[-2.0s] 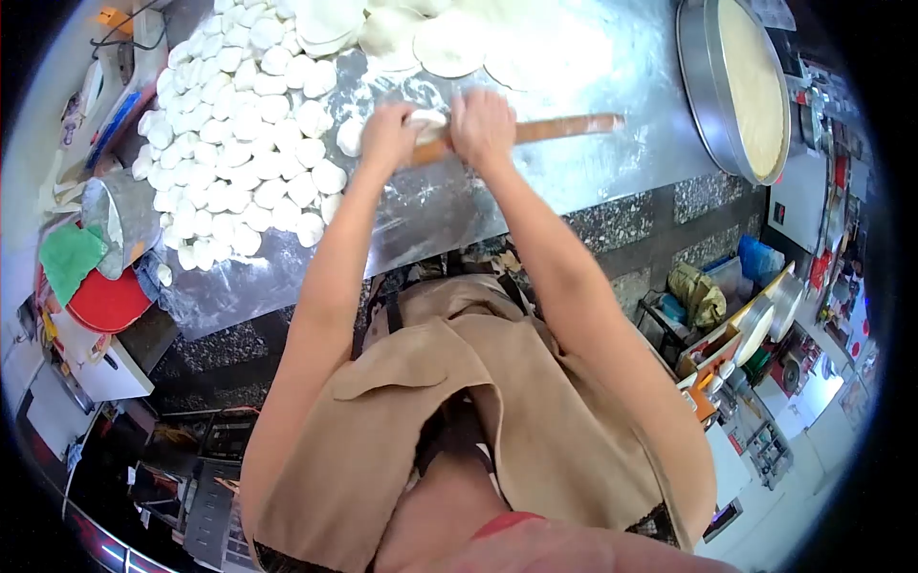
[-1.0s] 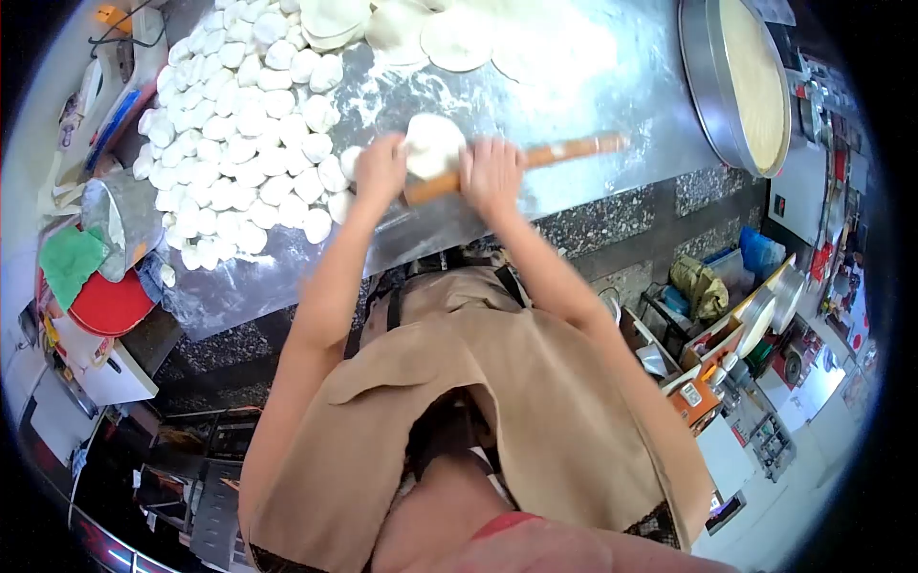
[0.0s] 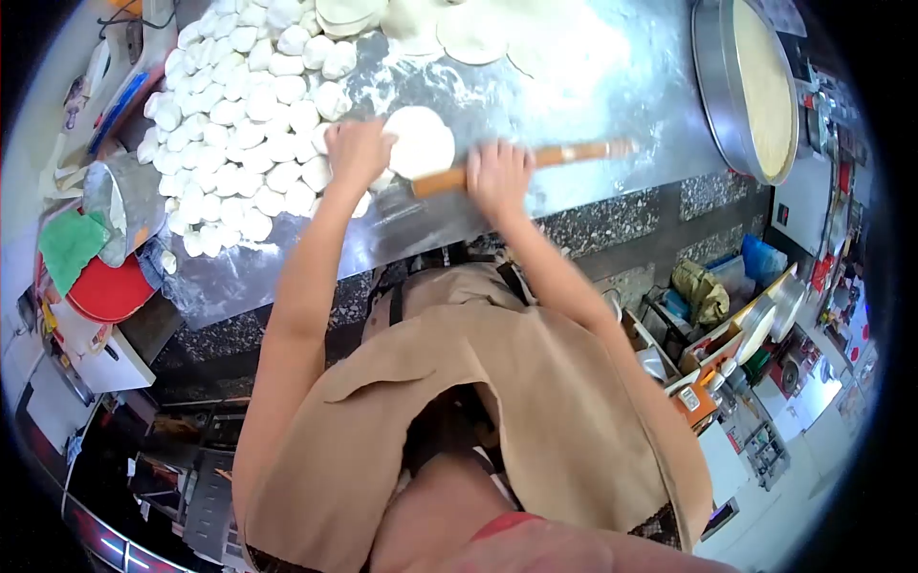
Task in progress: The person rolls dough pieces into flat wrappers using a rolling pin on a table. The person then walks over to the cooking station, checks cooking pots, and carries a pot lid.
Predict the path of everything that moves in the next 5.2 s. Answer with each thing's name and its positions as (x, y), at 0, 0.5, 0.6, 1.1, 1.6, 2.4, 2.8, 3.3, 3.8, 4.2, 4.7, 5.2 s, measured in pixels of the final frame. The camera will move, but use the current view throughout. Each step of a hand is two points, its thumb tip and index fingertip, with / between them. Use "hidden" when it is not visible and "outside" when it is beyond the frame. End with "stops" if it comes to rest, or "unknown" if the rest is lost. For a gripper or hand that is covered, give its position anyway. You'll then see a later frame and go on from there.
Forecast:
wooden rolling pin: (525, 160) (542, 163) (544, 163) (552, 165) (539, 143) (525, 132) (517, 160) (513, 128) (511, 180) (518, 179) (513, 169) (305, 94)
white dough piece: (419, 142) (357, 73) stops
white dough piece: (379, 178) (385, 172) (394, 163) (424, 142) (454, 124) (433, 118) (430, 141) (427, 126) (411, 146) (418, 101) (403, 70) (403, 70)
left hand: (401, 137)/(386, 129) (380, 180)/(374, 144) (401, 175)/(400, 138) (499, 112)/(494, 74) (450, 126)/(445, 115) (421, 118)/(411, 113) (418, 138)/(406, 129) (407, 120)/(399, 115) (396, 149)/(385, 140) (414, 108)/(389, 90) (356, 151)/(340, 120) (322, 169)/(304, 150)
right hand: (471, 134)/(483, 134) (513, 155)/(520, 150) (515, 151)/(522, 149) (515, 156)/(522, 153) (485, 96)/(500, 98) (469, 106)/(483, 109) (470, 132)/(479, 130) (463, 92)/(476, 92) (459, 154)/(470, 150) (467, 174)/(483, 163) (472, 184)/(492, 157) (299, 116)/(313, 103)

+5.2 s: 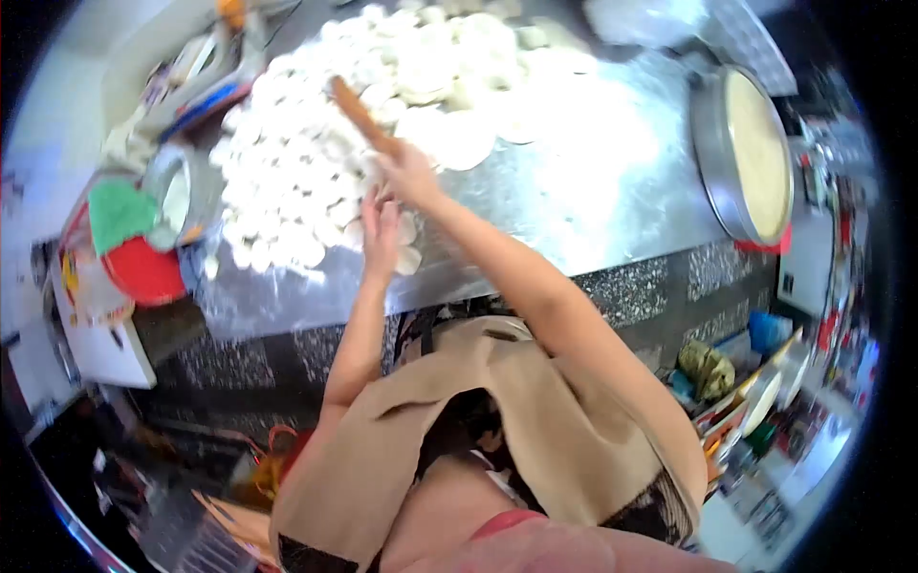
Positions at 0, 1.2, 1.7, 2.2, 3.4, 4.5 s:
left hand: (390, 208)/(374, 191) (779, 263)/(788, 252) (831, 301)/(835, 299) (857, 340)/(859, 340) (849, 349)/(848, 352) (803, 415)/(802, 416)
right hand: (378, 160)/(388, 153) (792, 291)/(787, 287) (704, 383)/(698, 383) (780, 346)/(776, 347) (830, 343)/(829, 342) (809, 381)/(808, 382)

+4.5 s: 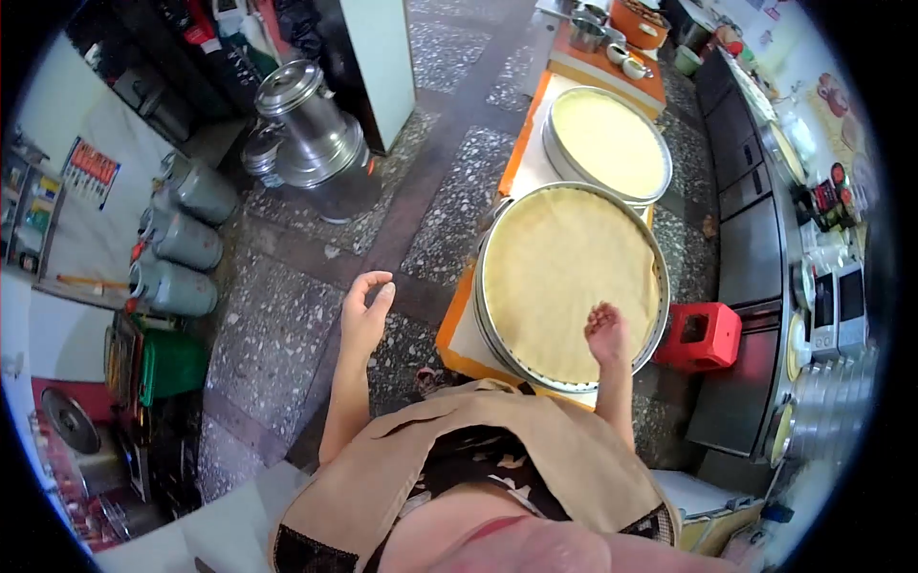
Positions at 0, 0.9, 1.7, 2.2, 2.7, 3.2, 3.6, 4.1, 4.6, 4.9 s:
left hand: (386, 287)/(385, 277) (421, 107)/(429, 100) outside outside outside outside outside outside outside outside
right hand: (608, 305)/(602, 306) (282, 22)/(284, 23) outside outside outside outside outside outside outside outside

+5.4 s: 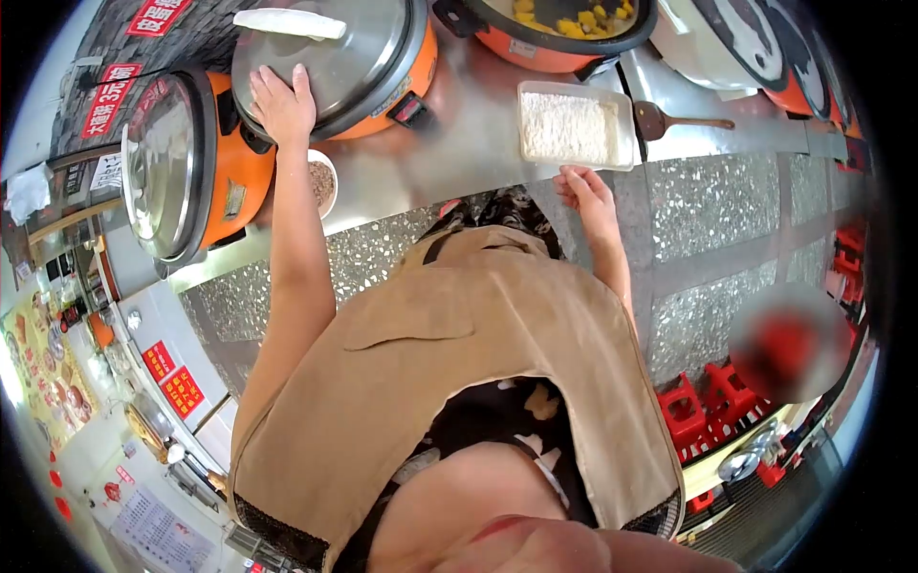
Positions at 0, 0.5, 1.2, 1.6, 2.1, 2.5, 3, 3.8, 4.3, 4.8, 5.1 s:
left hand: (299, 68)/(259, 68) (298, 69)/(258, 68) (297, 67)/(257, 65) (285, 102)/(249, 97) (248, 163)/(223, 156) (259, 153)/(234, 147) (266, 147)/(240, 139) (286, 75)/(258, 65) (283, 72)/(252, 66) (135, 105)/(125, 105) (83, 84)/(81, 95)
right hand: (570, 168)/(562, 170) (533, 112)/(524, 114) (458, 110)/(453, 115) (420, 126)/(416, 129) (417, 116)/(429, 127) (418, 116)/(430, 125) (406, 134)/(420, 139) (562, 130)/(554, 130) (569, 134)/(561, 134) (507, 79)/(499, 82) (428, 51)/(421, 56)

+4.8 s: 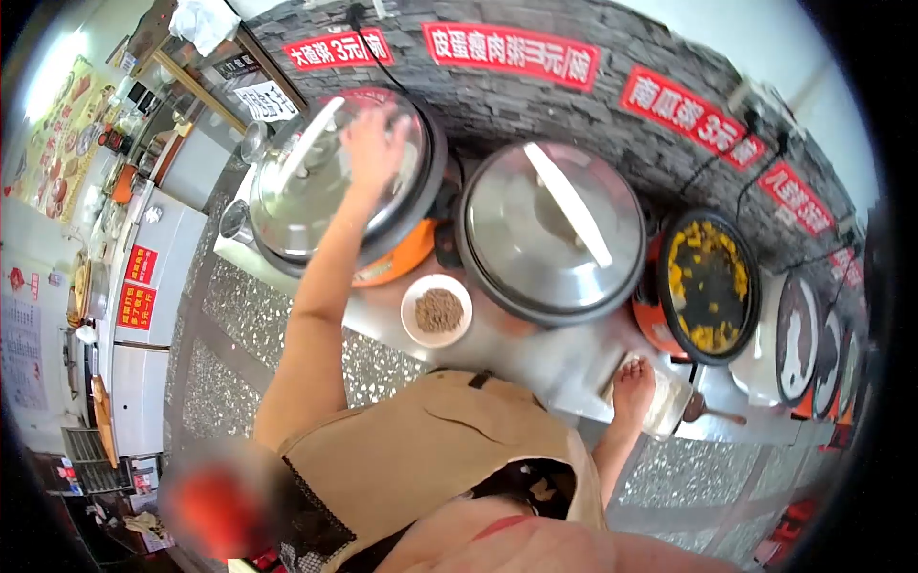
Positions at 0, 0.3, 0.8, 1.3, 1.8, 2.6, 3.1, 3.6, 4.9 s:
steel pot lid with white handle: (551, 229) (551, 229) (551, 229) (553, 230) (663, 235) outside outside outside hidden
black power plug with cord: (356, 16) (349, 16) (356, 34) (370, 68) (444, 214) hidden hidden hidden hidden
left hand: (406, 125)/(392, 108) (353, 18)/(337, 23) (349, 19)/(334, 21) (373, 83)/(365, 66) (433, 230)/(428, 208) (517, 385)/(534, 378) (621, 515)/(643, 516) outside unknown
right hand: (646, 361)/(641, 360) (637, 331)/(631, 331) (621, 298)/(613, 300) (570, 236)/(594, 214) (734, 262)/(762, 264) outside outside outside unknown

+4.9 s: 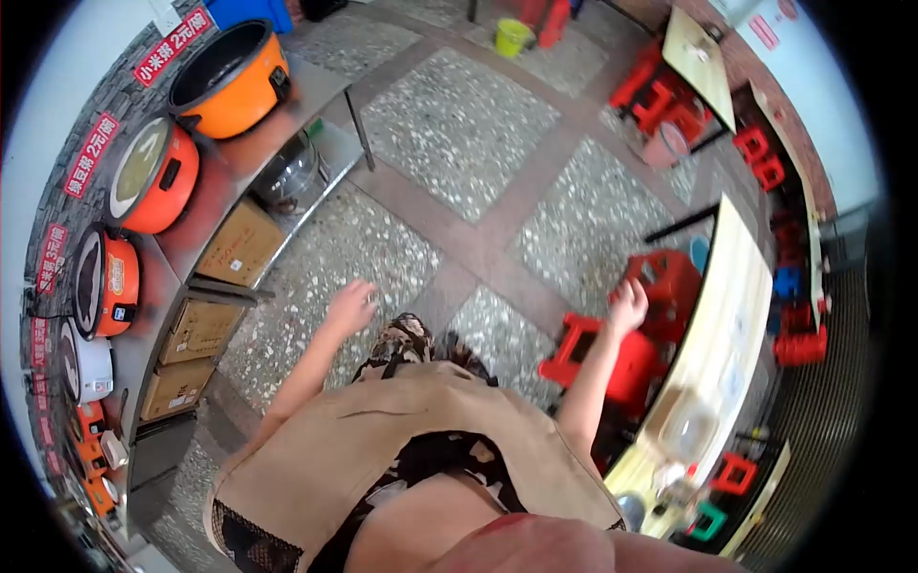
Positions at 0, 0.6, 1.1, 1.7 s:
left hand: (372, 306)/(376, 290) (389, 33)/(395, 23) (312, 32)/(309, 32) outside
right hand: (625, 284)/(630, 280) (566, 61)/(563, 63) outside outside

